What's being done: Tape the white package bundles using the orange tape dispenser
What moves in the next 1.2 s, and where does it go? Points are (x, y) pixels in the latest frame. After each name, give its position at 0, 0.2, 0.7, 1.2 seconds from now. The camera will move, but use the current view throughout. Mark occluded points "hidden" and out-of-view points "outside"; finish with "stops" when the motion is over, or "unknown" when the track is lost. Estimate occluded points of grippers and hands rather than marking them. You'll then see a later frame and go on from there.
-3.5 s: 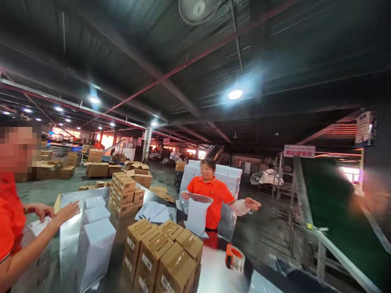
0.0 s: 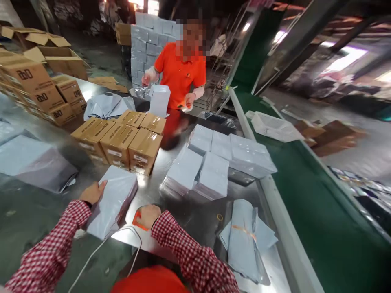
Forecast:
white wrapped package bundle: (113, 200) (125, 204) (161, 215) (201, 227)
orange tape dispenser: (139, 219) (148, 224) (178, 239) (241, 249)

